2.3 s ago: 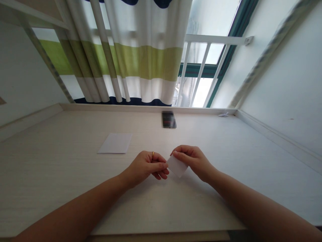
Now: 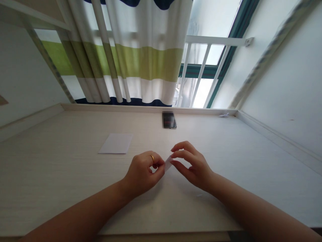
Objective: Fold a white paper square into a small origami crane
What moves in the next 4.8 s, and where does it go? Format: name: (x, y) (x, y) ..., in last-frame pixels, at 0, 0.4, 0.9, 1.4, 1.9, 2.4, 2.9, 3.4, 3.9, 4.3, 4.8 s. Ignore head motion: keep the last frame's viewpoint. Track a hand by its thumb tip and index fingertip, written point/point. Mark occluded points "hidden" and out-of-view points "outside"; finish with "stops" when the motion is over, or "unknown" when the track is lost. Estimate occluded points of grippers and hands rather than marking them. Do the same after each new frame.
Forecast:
folded white paper: (168, 163) (167, 165) (172, 168) (171, 174) (173, 172) (174, 167) (173, 171) (170, 173) (165, 164) (168, 171) (165, 166)
left hand: (164, 165)/(163, 168) (162, 168)/(163, 173) (164, 171)/(163, 176) (164, 171)/(165, 176) (168, 168)/(165, 171) (170, 164)/(166, 167) (169, 158)/(168, 160) (168, 157)/(167, 161) (160, 149)/(159, 151) (167, 156)/(166, 159) (163, 150)/(160, 153)
right hand: (175, 162)/(171, 158) (172, 165)/(171, 164) (171, 168)/(173, 163) (173, 161)/(174, 165) (173, 157)/(172, 159) (175, 154)/(176, 161) (172, 157)/(172, 164) (169, 160)/(170, 166) (176, 154)/(179, 159) (170, 157)/(171, 164) (174, 158)/(178, 166)

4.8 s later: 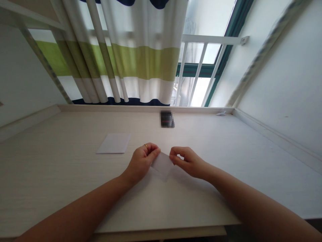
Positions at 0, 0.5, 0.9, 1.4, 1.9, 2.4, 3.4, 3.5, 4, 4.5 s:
folded white paper: (163, 164) (162, 160) (167, 160) (159, 164) (162, 167) (161, 167) (161, 165) (161, 165) (161, 169) (159, 166)
left hand: (160, 148)/(158, 151) (161, 146)/(160, 150) (163, 150)/(165, 148) (159, 151)/(160, 154) (163, 155)/(162, 157) (164, 153)/(165, 158) (161, 154)/(163, 158) (161, 153)/(163, 157) (164, 154)/(161, 159) (163, 151)/(161, 156)
right hand: (171, 155)/(175, 163) (167, 151)/(171, 158) (169, 151)/(171, 157) (167, 153)/(166, 157) (170, 157)/(164, 154) (170, 157)/(163, 155) (174, 159)/(165, 159) (174, 158)/(165, 159) (176, 160)/(163, 161) (167, 157)/(165, 155)

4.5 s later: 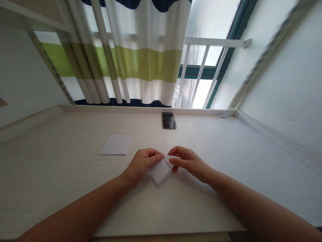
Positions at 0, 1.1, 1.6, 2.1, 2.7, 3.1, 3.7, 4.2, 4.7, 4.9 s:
folded white paper: (162, 169) (161, 169) (162, 169) (162, 169) (162, 168) (162, 168) (161, 165) (163, 174) stops
left hand: (166, 154)/(163, 159) (168, 158)/(165, 158) (167, 157)/(164, 160) (165, 152)/(162, 160) (168, 156)/(164, 158) (167, 156)/(164, 157) (165, 153)/(161, 155) (169, 162)/(166, 162) stops
right hand: (169, 159)/(168, 158) (168, 160)/(167, 164) (168, 162)/(168, 165) (169, 161)/(170, 165) (168, 159)/(169, 162) (169, 157)/(170, 160) (173, 154)/(171, 150) (167, 160)/(169, 166) (169, 162)/(169, 168) (170, 162)/(171, 169)

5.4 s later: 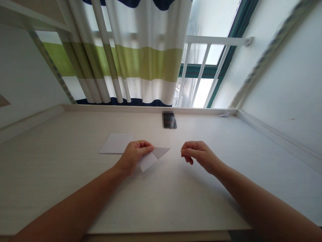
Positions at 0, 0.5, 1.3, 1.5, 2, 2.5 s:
folded white paper: (151, 158) (159, 169) (164, 175) (170, 178) (169, 155) (167, 152)
left hand: (159, 150)/(155, 151) (165, 155)/(163, 158) (167, 160)/(164, 164) (168, 165)/(166, 168) (165, 150)/(165, 151) (164, 148)/(164, 148)
right hand: (179, 154)/(181, 159) (170, 157)/(172, 164) (173, 161)/(178, 168) (172, 159)/(176, 163) (175, 146)/(171, 151) (170, 153)/(172, 156)

